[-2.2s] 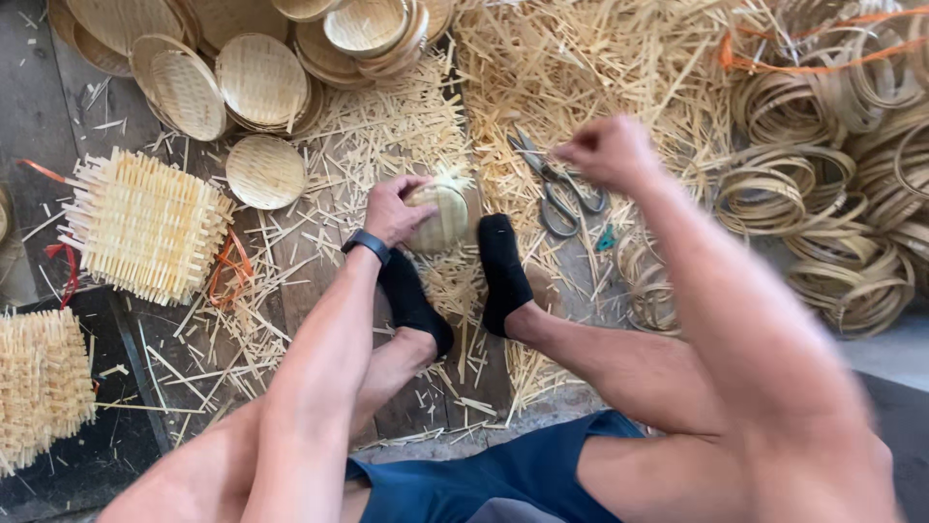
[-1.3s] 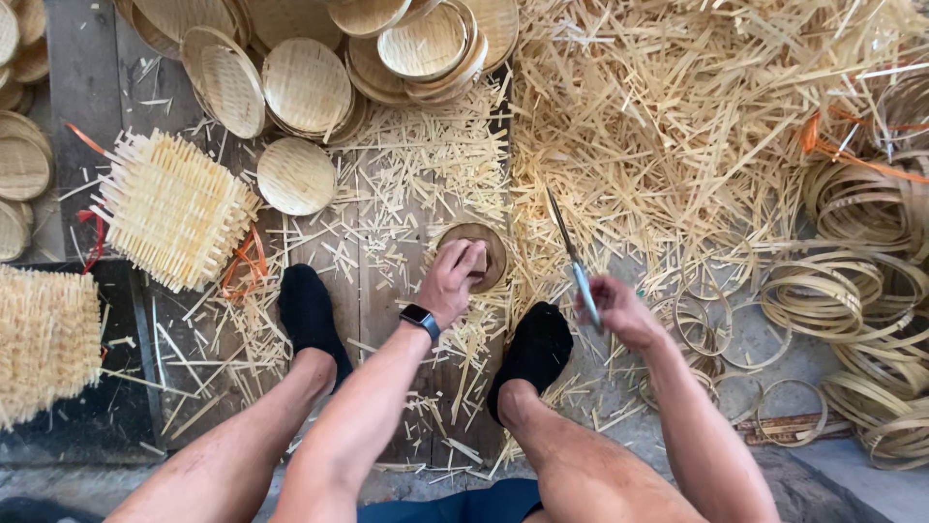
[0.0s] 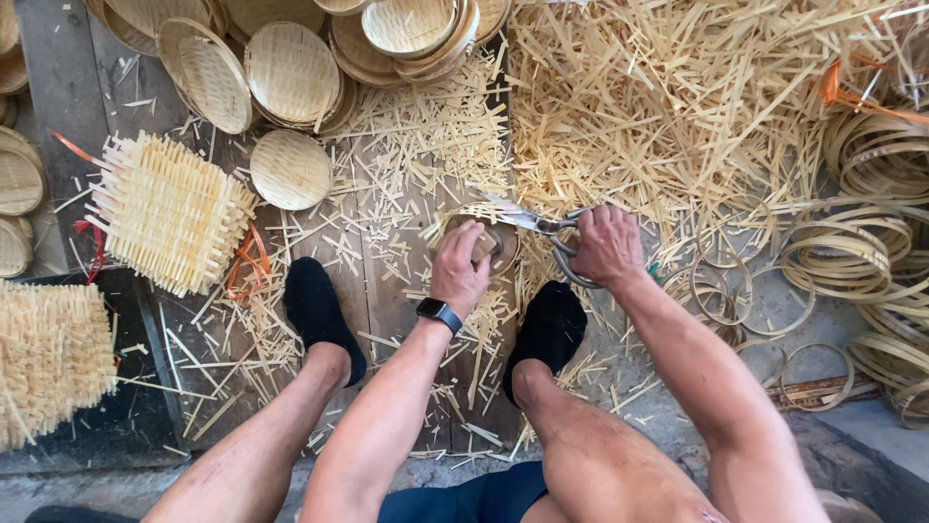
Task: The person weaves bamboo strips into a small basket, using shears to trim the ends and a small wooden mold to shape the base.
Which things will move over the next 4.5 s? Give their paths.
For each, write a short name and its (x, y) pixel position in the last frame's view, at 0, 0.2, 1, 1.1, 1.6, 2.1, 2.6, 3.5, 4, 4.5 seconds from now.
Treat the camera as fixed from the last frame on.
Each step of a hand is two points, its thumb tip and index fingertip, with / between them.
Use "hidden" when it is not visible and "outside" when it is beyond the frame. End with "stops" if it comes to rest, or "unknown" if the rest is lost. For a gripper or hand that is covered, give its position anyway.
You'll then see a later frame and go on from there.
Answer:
metal shears: (552, 230) (560, 234) (557, 234) (549, 235) (543, 232) (550, 231) (562, 225) (604, 209) stops
round wooden mold: (475, 243) (480, 242) (480, 243) (486, 247) (484, 245) (479, 241) (480, 240) (488, 257) (474, 272) (472, 273)
small woven bamboo basket: (475, 240) (480, 240) (479, 242) (485, 246) (481, 244) (477, 242) (478, 241) (484, 262) (473, 272) (472, 254)
left hand: (487, 258)/(479, 225) (483, 260)/(483, 227) (480, 263)/(487, 226) (477, 264)/(493, 229) (486, 264)/(487, 225) (484, 265)/(500, 237) (478, 263)/(503, 247) (457, 235)/(456, 238) (451, 277)/(455, 275) (453, 259)/(463, 253)
right hand: (570, 244)/(595, 226) (579, 241)/(602, 225) (572, 246)/(598, 227) (564, 250)/(590, 224) (565, 246)/(590, 225) (581, 239)/(595, 230) (585, 240)/(605, 238) (519, 242)/(518, 249) (506, 269)/(510, 273) (489, 282)/(493, 278)

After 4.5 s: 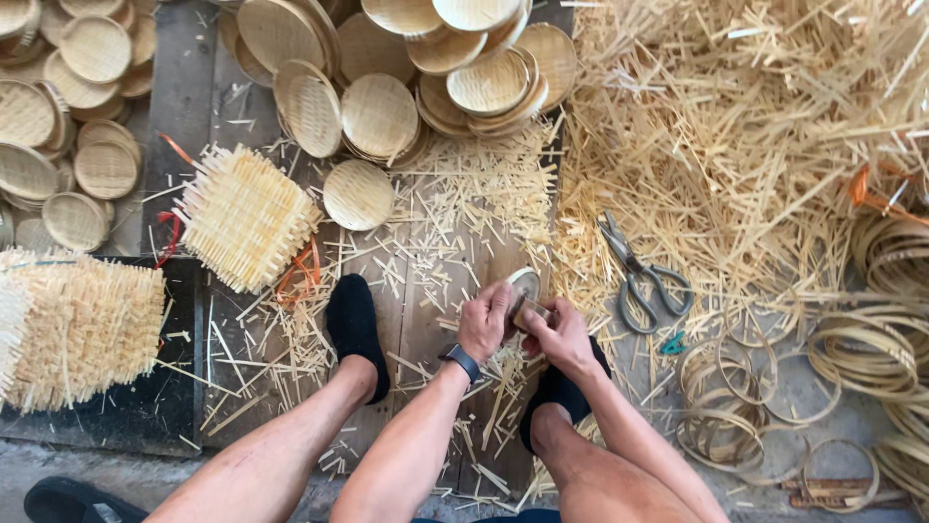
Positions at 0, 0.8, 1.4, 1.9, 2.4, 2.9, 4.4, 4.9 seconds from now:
round wooden mold: (521, 298) (508, 299) (491, 290) (496, 307) hidden hidden hidden hidden
woven bamboo mat: hidden hidden (243, 206) (469, 250) (504, 285) (504, 273) (520, 296) (520, 296)
bamboo ring: hidden hidden hidden hidden hidden (776, 344) (521, 366) (530, 270)
left hand: (501, 286)/(509, 283) (498, 278)/(498, 290) (269, 239)/(261, 233) (455, 305)/(461, 297) (471, 291)/(462, 280) (475, 277)/(455, 258) (510, 233)/(531, 294) (479, 214)/(492, 263)
right hand: (532, 313)/(534, 312) (556, 292)/(527, 294) (536, 303)/(527, 314) (562, 283)/(544, 285) (540, 296)/(545, 285) (727, 286)/(740, 287) (523, 330)/(524, 308) (538, 259)/(539, 240)

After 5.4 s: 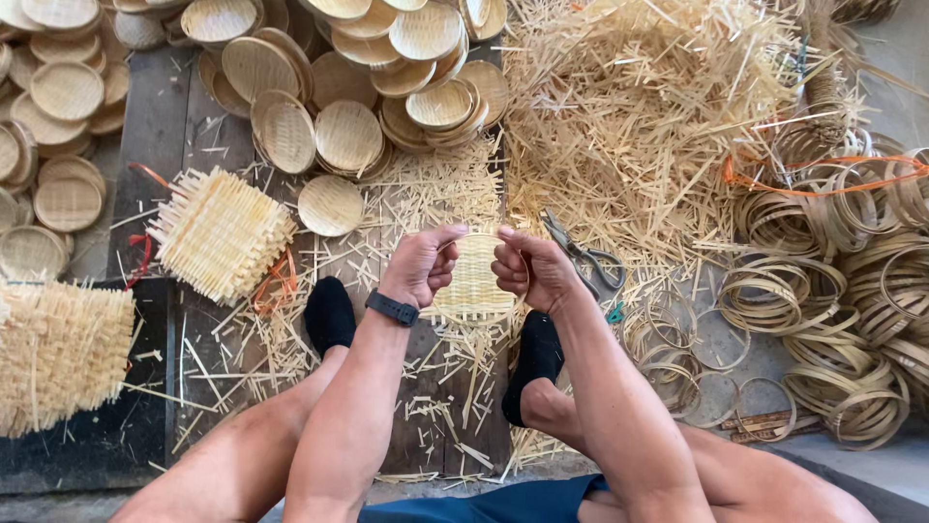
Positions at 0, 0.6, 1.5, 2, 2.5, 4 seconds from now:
woven bamboo mat: (472, 279) (472, 279) (459, 273) (457, 272) (459, 264) (468, 272)
bamboo ring: (476, 269) (468, 266) (458, 278) (457, 278) (460, 276) (468, 274)
left hand: (458, 227)/(448, 244) (432, 248)/(430, 250) (427, 276)/(417, 278) (427, 275)/(416, 270) (430, 273)/(422, 269) (467, 240)/(458, 254)
right hand: (510, 229)/(516, 251) (498, 258)/(502, 255) (487, 275)/(500, 271) (487, 274)/(500, 266) (491, 273)/(494, 268) (475, 289)/(471, 297)

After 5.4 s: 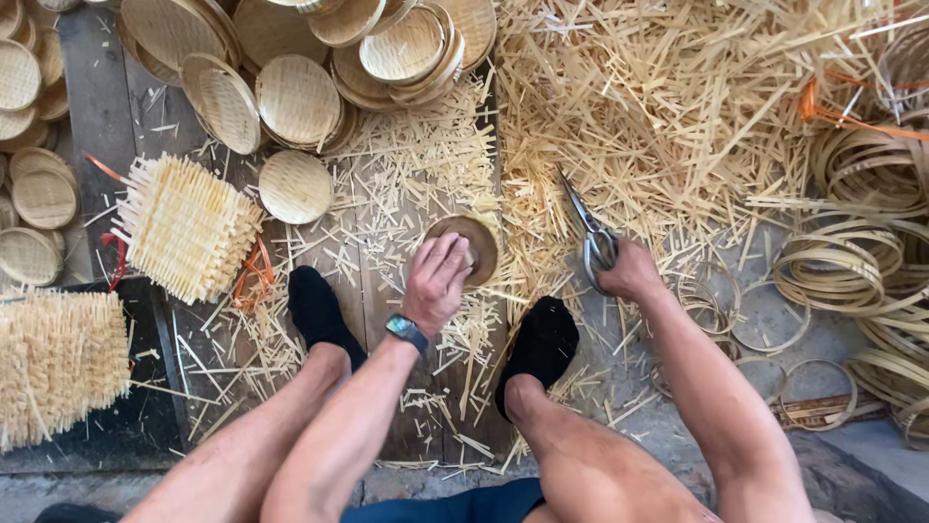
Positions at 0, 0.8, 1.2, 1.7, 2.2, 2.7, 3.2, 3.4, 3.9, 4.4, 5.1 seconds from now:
metal shears: (592, 232) (552, 276) (548, 257) (555, 257) (552, 258) (536, 247) (546, 247) (550, 244) (552, 252) (551, 249) (602, 226)
round wooden mold: (462, 250) (477, 257) (479, 257) (476, 258) (467, 258) (473, 254) (471, 252) (471, 253) (475, 255) (480, 259) (485, 263)
woven bamboo mat: (462, 250) (477, 254) (479, 255) (476, 255) (467, 255) (473, 253) (471, 251) (471, 252) (475, 254) (480, 259) (485, 263)
bamboo ring: (462, 250) (477, 257) (479, 257) (476, 258) (467, 258) (473, 254) (471, 252) (471, 253) (475, 255) (480, 259) (485, 263)
left hand: (464, 269)/(464, 242) (478, 277)/(478, 246) (465, 272)/(487, 249) (468, 272)/(474, 240) (481, 275)/(485, 242) (492, 273)/(483, 236) (477, 275)/(487, 247) (477, 278)/(471, 237) (492, 274)/(483, 240) (481, 282)/(497, 253) (491, 291)/(494, 253)
right hand: (603, 275)/(616, 255) (560, 297)/(586, 278) (567, 271)/(588, 261) (579, 261)/(597, 255) (563, 268)/(592, 251) (548, 263)/(580, 241) (555, 260)/(581, 241) (560, 263)/(585, 241) (572, 265)/(597, 250) (559, 262)/(596, 248) (609, 253)/(639, 234)

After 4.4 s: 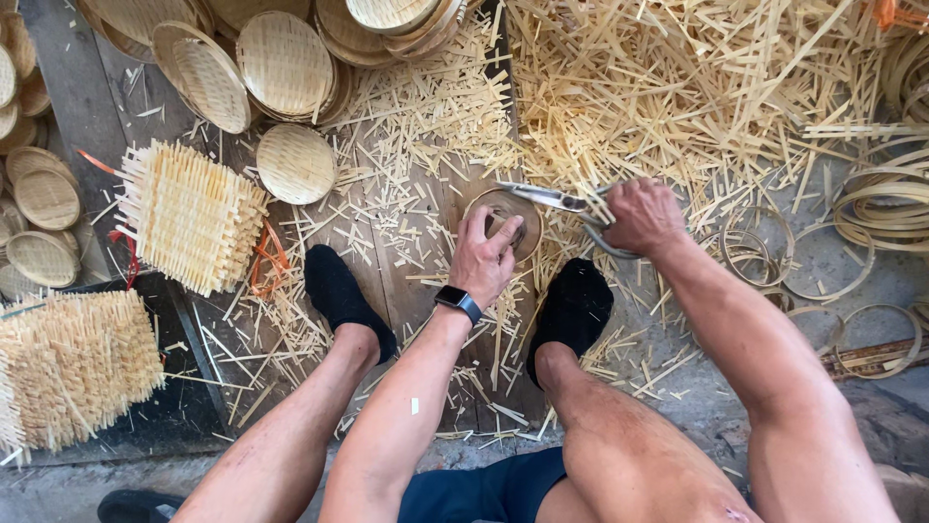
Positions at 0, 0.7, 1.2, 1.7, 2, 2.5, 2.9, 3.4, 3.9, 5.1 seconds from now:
metal shears: (578, 206) (638, 176) stops
round wooden mold: (502, 225) (507, 230) (511, 247) (508, 242) (504, 257) (503, 255) (500, 245) (540, 237) (481, 237) (486, 221)
woven bamboo mat: (502, 225) (507, 230) (511, 244) (508, 242) (504, 257) (503, 255) (498, 233) outside hidden hidden
bamboo ring: (502, 225) (507, 230) (511, 244) (508, 242) (504, 257) (503, 255) (500, 227) outside hidden hidden
woven bamboo mat: hidden hidden hidden hidden hidden (176, 211) (176, 211) (176, 211) (176, 211) (228, 228)
left hand: (505, 250)/(520, 218) (516, 259)/(517, 218) (488, 230)/(480, 217) (473, 222)/(469, 214) (478, 265)/(481, 263) (481, 266)/(486, 258) (482, 241)/(485, 223) (180, 67)/(252, 68) (458, 226)/(450, 215) (218, 274)/(215, 276)
right hand: (588, 222)/(629, 203) (644, 207)/(677, 183) (541, 222)/(542, 220) (540, 242)/(543, 239) (541, 256)/(544, 257) (535, 255)/(544, 252) (502, 253)/(507, 252) (565, 230)/(542, 240) (499, 234)/(496, 239) (515, 234)/(514, 247)

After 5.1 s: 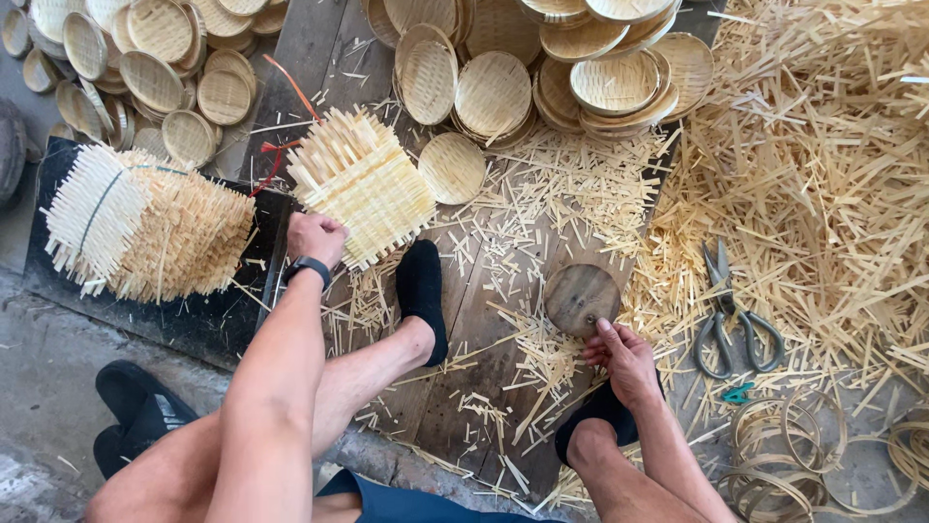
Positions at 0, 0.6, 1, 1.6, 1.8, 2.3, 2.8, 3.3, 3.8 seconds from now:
woven bamboo mat: (370, 200) (569, 298) (584, 302) (598, 296) (593, 290) stops
bamboo ring: hidden hidden hidden (863, 447) (866, 453) (737, 387) (645, 381) (676, 322) (592, 352)
left hand: (338, 231)/(335, 231) (522, 283)/(522, 269) (544, 289)/(541, 275) (550, 284)/(540, 259) (547, 268)/(518, 236) (685, 296)/(691, 318) (638, 290)/(609, 307) (619, 325)/(652, 315) (596, 248)/(580, 278)
right hand: (605, 323)/(596, 334) (625, 317)/(614, 313) (616, 314)/(619, 309) (736, 352)/(752, 347) (805, 443)/(822, 444) (806, 416)/(781, 412) (705, 307)/(716, 365) (776, 278)/(744, 297) (617, 318)/(625, 308)

